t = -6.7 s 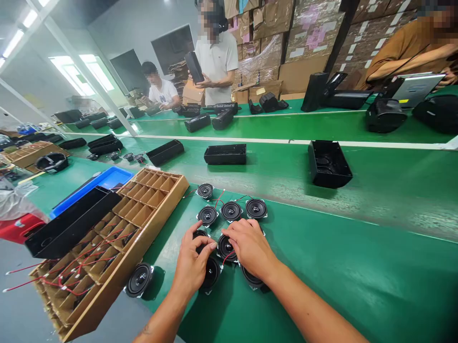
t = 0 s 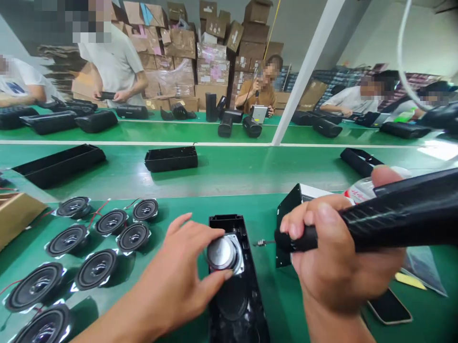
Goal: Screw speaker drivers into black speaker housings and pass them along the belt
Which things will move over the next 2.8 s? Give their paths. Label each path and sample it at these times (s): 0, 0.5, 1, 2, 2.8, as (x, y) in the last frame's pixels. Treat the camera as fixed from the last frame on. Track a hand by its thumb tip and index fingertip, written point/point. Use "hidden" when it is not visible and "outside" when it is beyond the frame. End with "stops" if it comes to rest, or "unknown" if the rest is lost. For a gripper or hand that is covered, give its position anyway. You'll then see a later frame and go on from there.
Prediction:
black electric screwdriver: (379, 217) (308, 171) (292, 175) (261, 194) (412, 255)
round speaker driver: (224, 254) (227, 248) (229, 249) (228, 248) (235, 260)
left hand: (218, 268)/(223, 238) (222, 258)/(231, 246) (223, 258)/(235, 239) (224, 255)/(231, 246) (227, 268)/(237, 247)
right hand: (318, 203)/(377, 168) (252, 190)/(278, 164) (248, 192)/(257, 194) (231, 206)/(243, 200) (354, 243)/(397, 218)

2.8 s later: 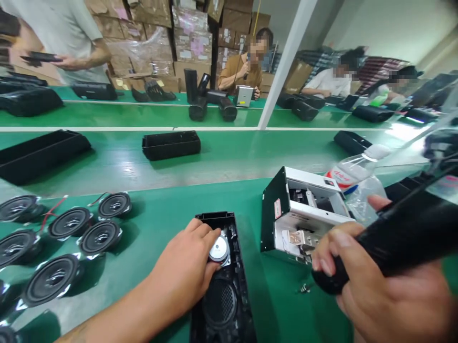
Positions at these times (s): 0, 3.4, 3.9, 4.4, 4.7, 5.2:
black electric screwdriver: (397, 233) outside outside (400, 309) (408, 324) (371, 311)
round speaker driver: (114, 205) (159, 207) (174, 193) (162, 204) (173, 283) (222, 311)
left hand: (210, 258)/(221, 235) (164, 206)/(145, 199) (178, 195)/(164, 187) (172, 203)/(161, 198) (170, 295)/(163, 251) (205, 326)/(230, 303)
right hand: (338, 225)/(383, 195) (376, 239)/(454, 225) unknown

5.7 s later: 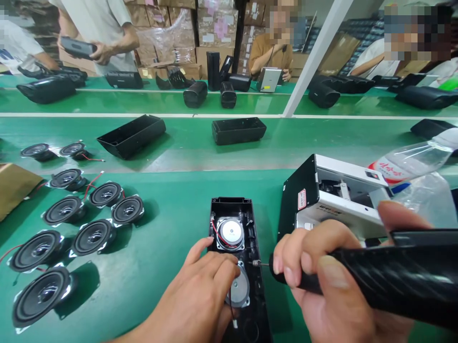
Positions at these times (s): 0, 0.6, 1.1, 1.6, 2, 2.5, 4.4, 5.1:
black electric screwdriver: (379, 276) (366, 252) (366, 237) outside hidden hidden hidden (430, 246)
black speaker housing: (238, 270) (238, 270) (238, 270) (238, 270) (238, 270) (238, 270) (220, 260) (229, 273)
round speaker driver: (230, 232) (230, 232) (230, 232) (230, 232) (230, 232) (230, 232) (193, 271) (212, 315)
round speaker driver: (237, 285) (238, 283) (239, 285) (238, 284) (241, 269) (243, 270) (234, 253) (234, 253)
left hand: (217, 299)/(238, 286) (214, 293)/(241, 283) (221, 287)/(242, 285) (214, 288)/(242, 276) (219, 278)/(239, 269) (222, 280)/(239, 278) (217, 222)/(217, 221) (220, 272)/(232, 241)
right hand: (322, 252)/(391, 208) (279, 244)/(322, 205) (250, 251)/(259, 239) unknown

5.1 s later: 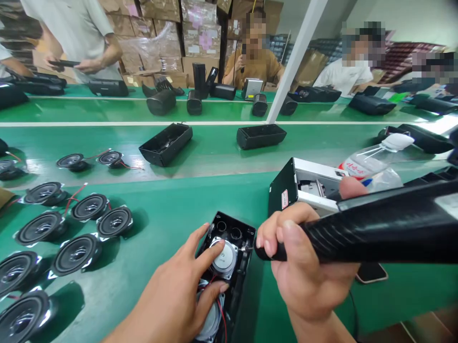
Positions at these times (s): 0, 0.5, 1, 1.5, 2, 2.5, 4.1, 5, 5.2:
black electric screwdriver: (369, 229) (336, 218) (340, 211) outside outside hidden hidden (359, 316) (334, 283)
black speaker housing: (222, 276) (229, 283) stops
round speaker driver: (206, 319) (223, 308) stops
left hand: (213, 277)/(224, 245) (214, 278)/(224, 247) (215, 280)/(224, 243) (216, 300)/(219, 241) (227, 293)/(236, 294) (219, 266)/(222, 273) (225, 252)/(217, 267) (219, 265)/(226, 252) (219, 264)/(226, 251)
right hand: (287, 218)/(349, 179) (258, 221)/(302, 183) (244, 225)/(273, 196) (332, 229)/(347, 222) (370, 222)/(436, 194) unknown

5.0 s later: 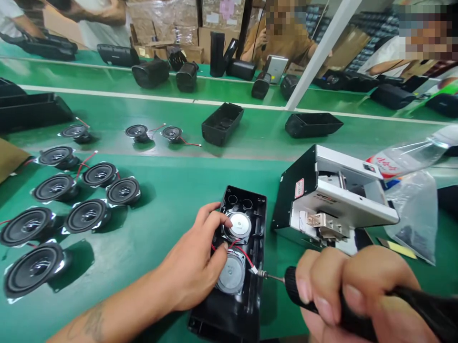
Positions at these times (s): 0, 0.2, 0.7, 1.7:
black electric screwdriver: (390, 313) (364, 274) hidden hidden
left hand: (223, 243)/(230, 232) (223, 242)/(231, 231) (222, 243)/(230, 231) (240, 255)/(245, 260)
right hand: (383, 284)/(367, 322) (313, 241)/(312, 272) unknown

